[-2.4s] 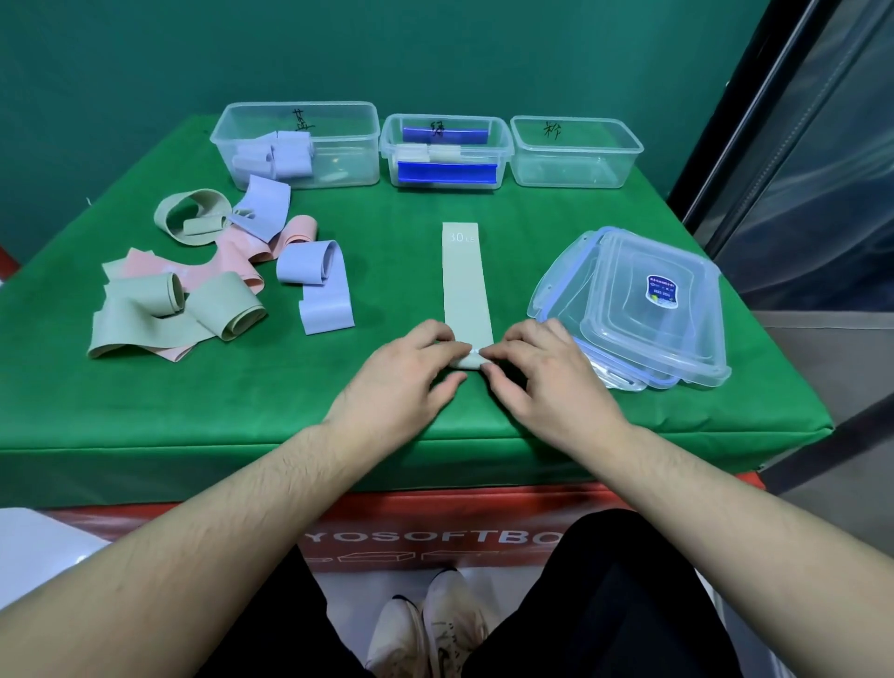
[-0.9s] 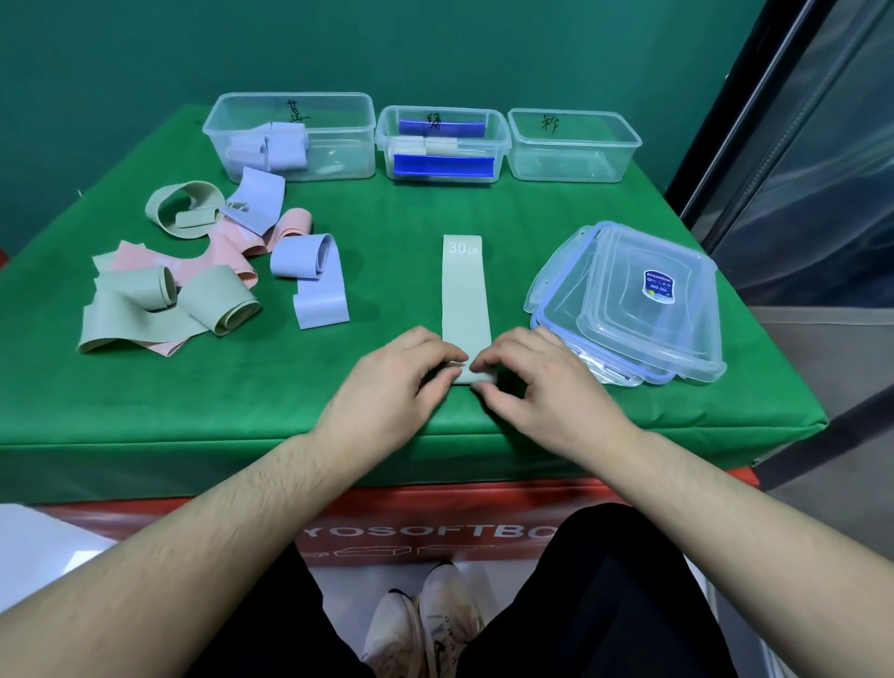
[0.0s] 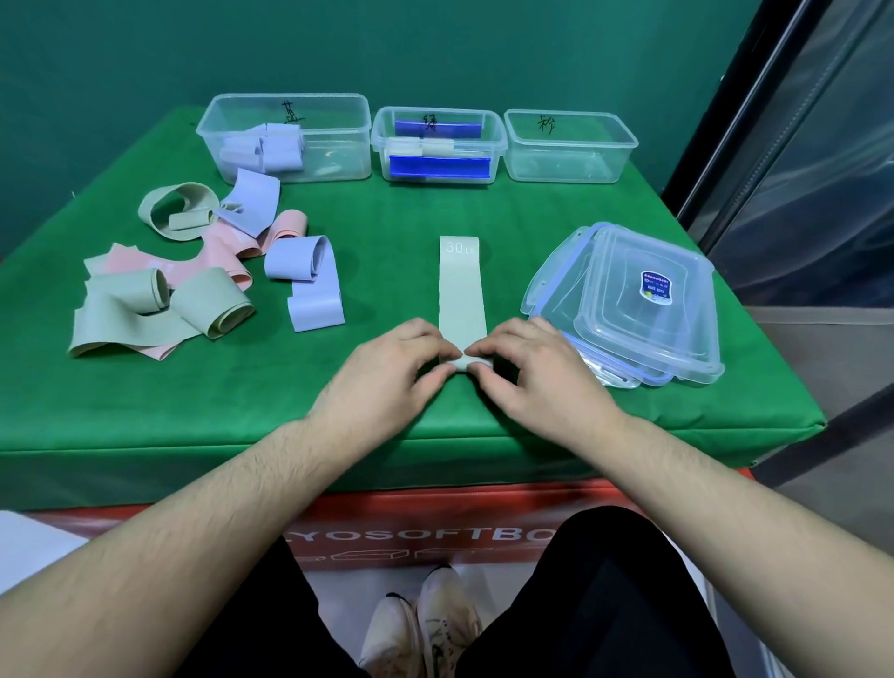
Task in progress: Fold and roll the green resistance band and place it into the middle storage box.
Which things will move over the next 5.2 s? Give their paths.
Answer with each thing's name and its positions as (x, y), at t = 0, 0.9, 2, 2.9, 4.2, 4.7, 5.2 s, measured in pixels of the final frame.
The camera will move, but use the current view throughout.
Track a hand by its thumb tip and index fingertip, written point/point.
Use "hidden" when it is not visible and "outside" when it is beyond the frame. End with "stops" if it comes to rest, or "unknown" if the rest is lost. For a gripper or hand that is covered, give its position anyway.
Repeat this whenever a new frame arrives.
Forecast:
green resistance band: (462, 308) (462, 302) (460, 330) (458, 323) (458, 313) (455, 325) (455, 351)
left hand: (456, 365)/(456, 355) (454, 359)/(458, 336) (459, 387)/(458, 373) (450, 383)/(457, 359) (453, 362)/(458, 337) (450, 368)/(457, 347) (443, 400)/(446, 381)
right hand: (474, 364)/(470, 352) (471, 363)/(470, 341) (475, 393)/(469, 372) (474, 372)/(469, 358) (473, 360)/(469, 334) (477, 367)/(471, 348) (478, 399)/(469, 374)

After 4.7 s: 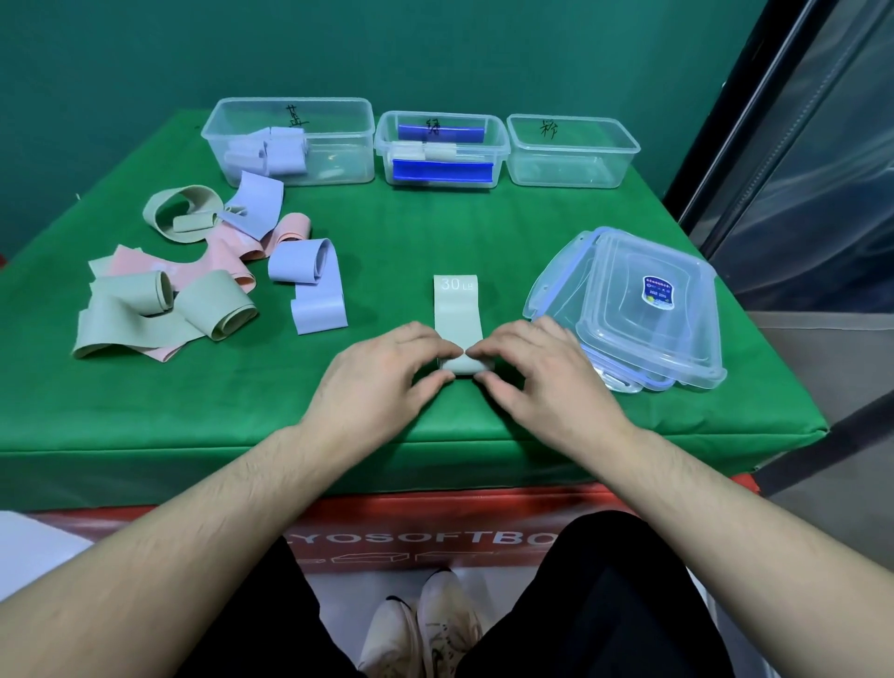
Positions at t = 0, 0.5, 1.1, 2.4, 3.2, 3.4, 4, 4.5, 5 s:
green resistance band: (458, 328) (458, 355) (458, 348) (457, 335) (458, 342) (459, 368) (458, 378) (458, 375) (459, 369)
left hand: (452, 372)/(459, 351) (446, 404)/(448, 384) (447, 396)/(454, 372) (443, 365)/(457, 342) (451, 365)/(457, 339) (446, 396)/(449, 371) (446, 412)/(450, 382) (442, 394)/(452, 369) (443, 380)/(452, 366)
right hand: (480, 371)/(473, 352) (480, 403)/(471, 378) (474, 395)/(467, 369) (476, 375)/(466, 348) (473, 366)/(467, 342) (474, 399)/(467, 371) (468, 411)/(464, 384) (470, 394)/(463, 368) (469, 388)/(466, 357)

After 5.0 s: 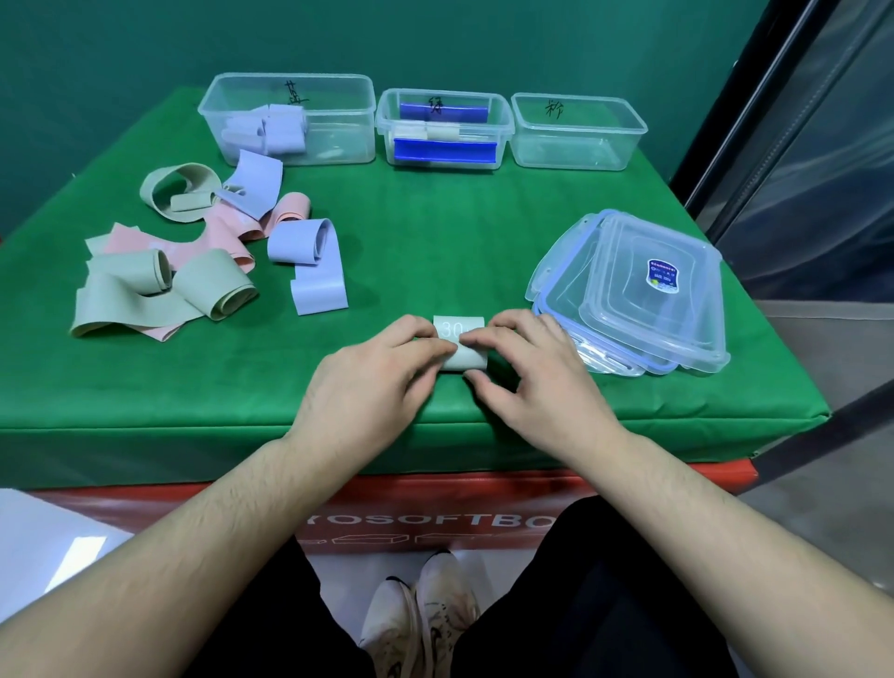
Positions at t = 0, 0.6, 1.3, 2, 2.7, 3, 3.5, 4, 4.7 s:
green resistance band: (461, 350) (462, 340) (459, 330) (460, 311) (460, 239) (439, 188) (426, 131) (451, 74) (439, 119)
left hand: (444, 361)/(454, 347) (442, 352)/(452, 337) (439, 343)/(454, 314) (450, 317)/(455, 287) (428, 214)/(453, 249) (409, 169)/(460, 207) (434, 160)/(450, 160) (441, 70)/(436, 67) (410, 107)/(425, 110)
right hand: (471, 369)/(467, 338) (472, 363)/(470, 326) (472, 345)/(466, 318) (471, 316)/(464, 283) (436, 238)/(457, 231) (426, 209)/(436, 165) (421, 145)/(423, 108) (441, 94)/(449, 69) (460, 132)/(468, 113)

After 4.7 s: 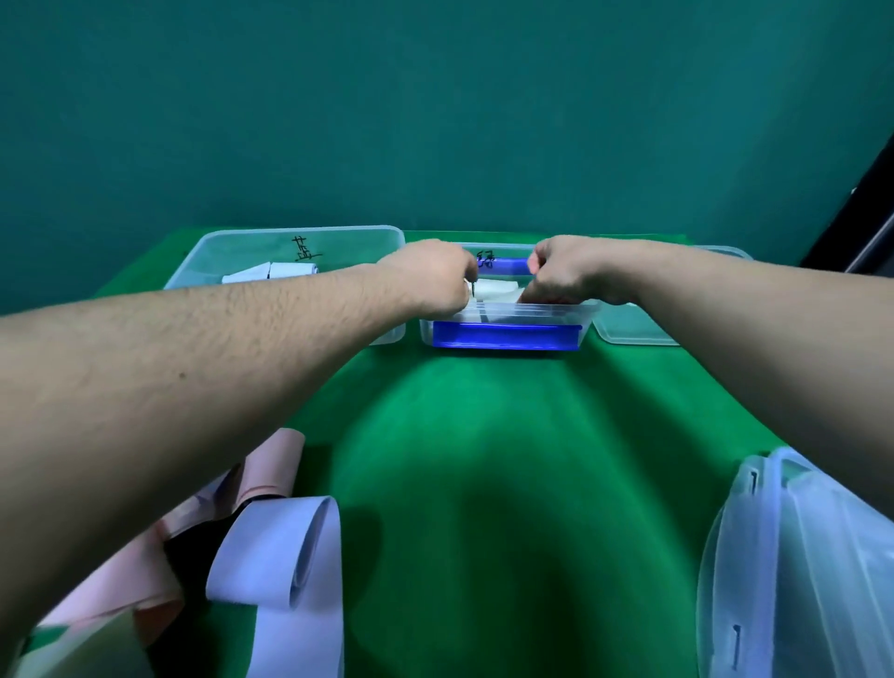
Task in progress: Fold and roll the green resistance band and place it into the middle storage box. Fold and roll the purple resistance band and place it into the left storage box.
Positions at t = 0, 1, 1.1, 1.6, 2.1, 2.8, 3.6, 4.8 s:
left hand: (456, 276)/(474, 273) (455, 282)/(465, 297) (455, 282)/(465, 296) (455, 278)/(471, 291) stops
right hand: (525, 305)/(539, 285) (531, 306)/(523, 311) (536, 302)/(525, 311) (511, 308)/(523, 308) (509, 298)/(511, 293) (516, 297)/(504, 297) (518, 305)/(519, 294) (509, 300)/(509, 296)

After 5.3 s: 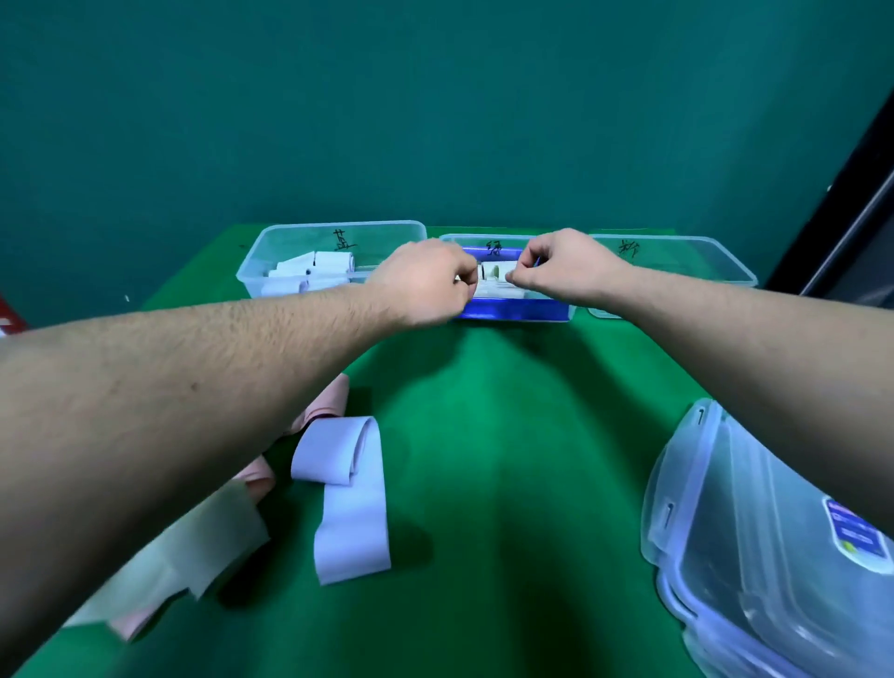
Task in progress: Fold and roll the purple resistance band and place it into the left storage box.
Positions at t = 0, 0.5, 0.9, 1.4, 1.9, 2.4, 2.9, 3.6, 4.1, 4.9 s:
purple resistance band: (349, 489) (349, 489) (365, 487) (424, 556) (559, 655) (499, 581) (508, 533) (501, 548) (495, 532) (494, 522)
left hand: (460, 281)/(467, 295) (395, 423)/(405, 400) (340, 471)/(357, 417) (466, 491)/(417, 466) (476, 478)/(458, 496) (476, 420)/(467, 418) (451, 432)/(459, 413) outside outside outside/(516, 666)
right hand: (513, 277)/(524, 282) (477, 417)/(500, 426) (410, 461)/(422, 453) (443, 501)/(461, 530) (491, 520)/(481, 497) (484, 402)/(498, 429) (484, 420)/(475, 422) outside (545, 664)/(542, 663) (538, 670)/(532, 651)

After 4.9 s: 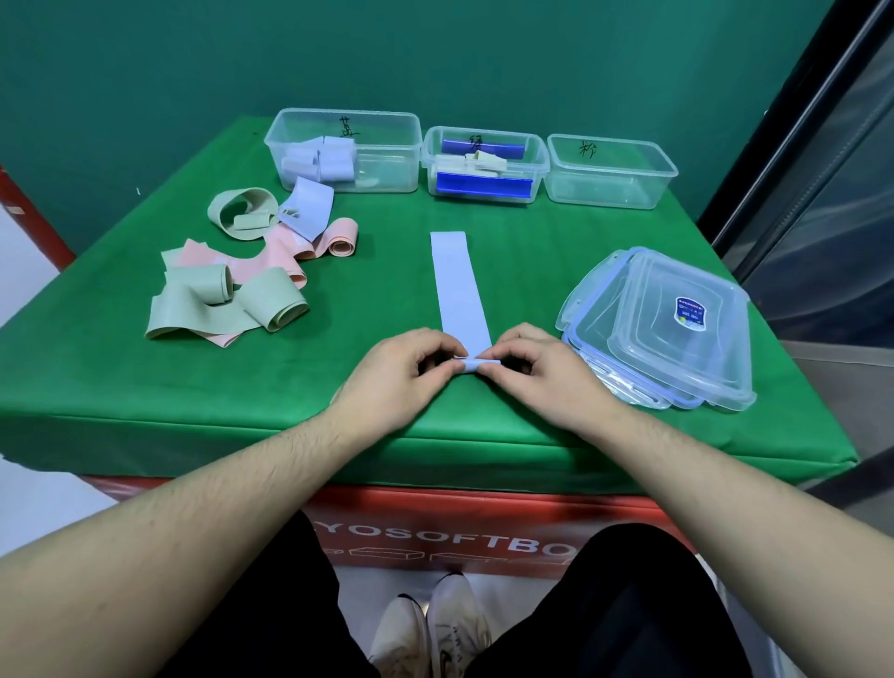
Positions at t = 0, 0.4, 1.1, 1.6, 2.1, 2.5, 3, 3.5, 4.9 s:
purple resistance band: (460, 302) (460, 300) (460, 294) (459, 290) (467, 298) (473, 337) (473, 330) (474, 325) (472, 354)
left hand: (462, 365)/(466, 359) (464, 358)/(460, 353) (455, 356)/(462, 344) (456, 345)/(464, 337) (458, 354)/(465, 341) (457, 399)/(458, 387) (446, 394)/(459, 375) (451, 374)/(461, 356) (457, 405)/(463, 390)
right hand: (480, 366)/(478, 362) (482, 358)/(479, 357) (481, 348)/(473, 342) (480, 342)/(473, 335) (482, 352)/(474, 337) (482, 400)/(473, 382) (481, 390)/(474, 375) (481, 381)/(475, 364) (490, 407)/(480, 389)

